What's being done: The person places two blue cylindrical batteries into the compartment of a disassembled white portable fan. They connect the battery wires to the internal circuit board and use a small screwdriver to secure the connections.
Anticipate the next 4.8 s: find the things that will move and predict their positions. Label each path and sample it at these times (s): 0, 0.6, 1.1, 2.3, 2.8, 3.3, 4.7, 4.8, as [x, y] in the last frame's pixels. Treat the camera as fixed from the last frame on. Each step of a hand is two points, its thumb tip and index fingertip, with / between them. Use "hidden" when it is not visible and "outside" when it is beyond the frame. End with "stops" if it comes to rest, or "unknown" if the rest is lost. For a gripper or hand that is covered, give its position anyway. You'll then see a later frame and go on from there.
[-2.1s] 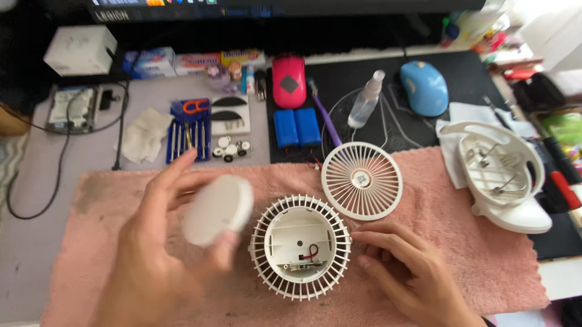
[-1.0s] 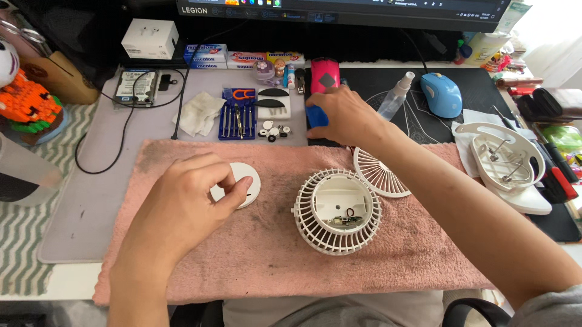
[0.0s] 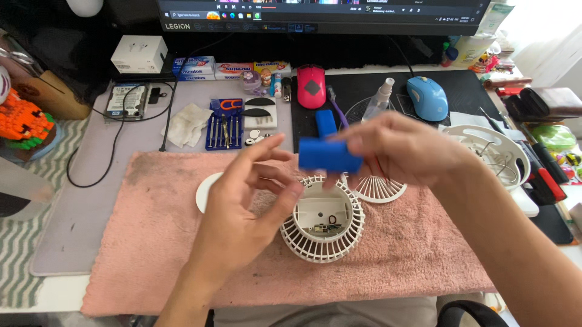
blue battery pack with wires: [329, 155] [336, 189] [323, 193] [326, 194] [325, 195] [323, 195] [346, 182] [341, 183]
left hand: [300, 189]/[281, 135] [328, 194]/[327, 173] [315, 204]/[311, 185] [319, 199]/[305, 202] [317, 202]/[303, 203] [317, 206]/[320, 190] [313, 192]/[315, 181] [301, 193]/[299, 183]
right hand: [352, 149]/[315, 149] [355, 202]/[339, 178] [362, 198]/[352, 189] [379, 201]/[374, 188] [384, 203]/[383, 188] [380, 212]/[370, 186] [348, 191]/[336, 160] [342, 193]/[332, 165]

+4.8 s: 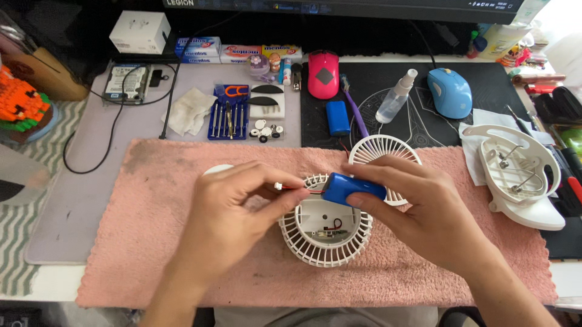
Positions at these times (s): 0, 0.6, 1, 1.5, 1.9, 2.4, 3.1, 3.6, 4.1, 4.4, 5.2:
blue battery pack with wires: [353, 191] [319, 205] [312, 204] [318, 205] [320, 203] [321, 204] [317, 209] [317, 207] [308, 204] [306, 206] [303, 208]
left hand: [307, 201]/[305, 189] [279, 207]/[273, 210] [286, 210]/[278, 211] [299, 206]/[286, 203] [302, 208]/[284, 203] [303, 203]/[285, 201] [284, 201]/[276, 195] [276, 192]/[264, 189] [272, 182]/[259, 186] [277, 179]/[259, 197] [281, 181]/[265, 193]
right hand: [353, 202]/[342, 169] [327, 213]/[311, 194] [331, 214]/[312, 196] [334, 215]/[313, 199] [333, 216]/[316, 200] [345, 211]/[326, 206] [339, 214]/[331, 192] [341, 237]/[319, 186] [329, 214]/[312, 186] [328, 218]/[310, 194] [326, 211]/[316, 196]

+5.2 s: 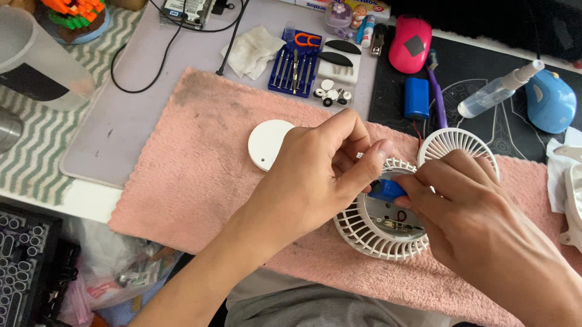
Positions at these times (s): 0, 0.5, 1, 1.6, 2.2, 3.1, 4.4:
blue battery pack with wires: [389, 190] [388, 194] [421, 201] [408, 196] [408, 201] [406, 193] [406, 193]
left hand: [386, 153]/[358, 163] [404, 169]/[371, 176] [401, 188]/[370, 185] [386, 199]/[387, 195] [390, 190]/[394, 176] [392, 237]/[385, 174] [388, 235]/[381, 199]
right hand: [405, 199]/[395, 179] [405, 213]/[399, 205] [449, 202]/[436, 191] [417, 202]/[403, 192] [393, 204]/[384, 178] [393, 180]/[390, 179] [407, 225]/[401, 226]

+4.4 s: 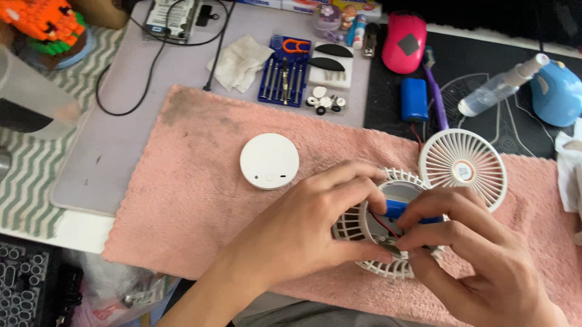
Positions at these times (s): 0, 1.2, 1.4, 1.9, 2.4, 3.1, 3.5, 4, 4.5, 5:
left hand: [391, 261]/[380, 219] [399, 255]/[396, 253] [401, 261]/[393, 254] [397, 255]/[406, 248] [399, 254]/[395, 254] [400, 248]/[403, 246] [397, 252]/[393, 248] [402, 245]/[406, 243] [410, 243]/[406, 236] [408, 248]/[407, 241]
right hand: [410, 244]/[404, 246] [423, 246]/[427, 239] [423, 246]/[427, 242] [473, 247]/[468, 232] [427, 255]/[427, 242] [432, 249]/[430, 240] [429, 249]/[428, 242] [443, 248]/[442, 245] [442, 243]/[431, 230] [436, 245]/[426, 237]

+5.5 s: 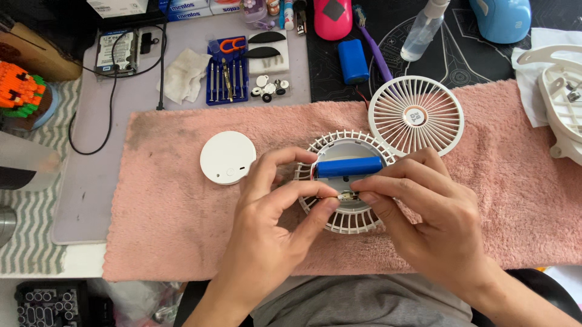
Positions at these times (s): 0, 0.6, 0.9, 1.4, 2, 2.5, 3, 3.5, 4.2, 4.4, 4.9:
left hand: [335, 205]/[334, 197] [310, 181]/[308, 161] [336, 202]/[331, 192] [337, 200]/[330, 202] [321, 205]/[323, 195] [315, 205]/[306, 197] [318, 204]/[310, 199] [322, 210]/[327, 196] [323, 211]/[332, 194] [331, 214]/[319, 192] [334, 205]/[322, 182]
right hand: [366, 191]/[357, 187] [365, 193]/[357, 183] [365, 192]/[360, 186] [367, 192]/[363, 189] [356, 207]/[357, 187] [335, 210]/[344, 200] [331, 208]/[336, 200] [330, 211]/[337, 202] [345, 223]/[333, 213] [353, 202]/[350, 191] [347, 190]/[354, 188]

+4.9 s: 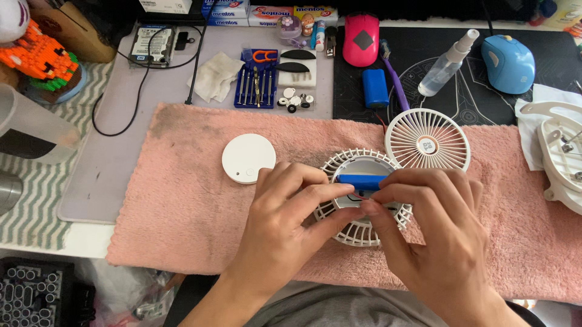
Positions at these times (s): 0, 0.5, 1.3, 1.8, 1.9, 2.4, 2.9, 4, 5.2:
left hand: [358, 210]/[351, 187] [351, 209]/[358, 200] [359, 209]/[357, 200] [355, 211]/[352, 200] [354, 214]/[352, 202] [358, 215]/[350, 213] [362, 220]/[357, 217] [368, 218]/[359, 219] [344, 206]/[339, 199]
right hand: [371, 198]/[378, 197] [362, 205]/[372, 202] [369, 203]/[372, 200] [375, 207]/[376, 193] [375, 213]/[377, 194] [380, 204]/[380, 204] [380, 208]/[382, 197] [379, 208]/[378, 201] [367, 218]/[367, 202]

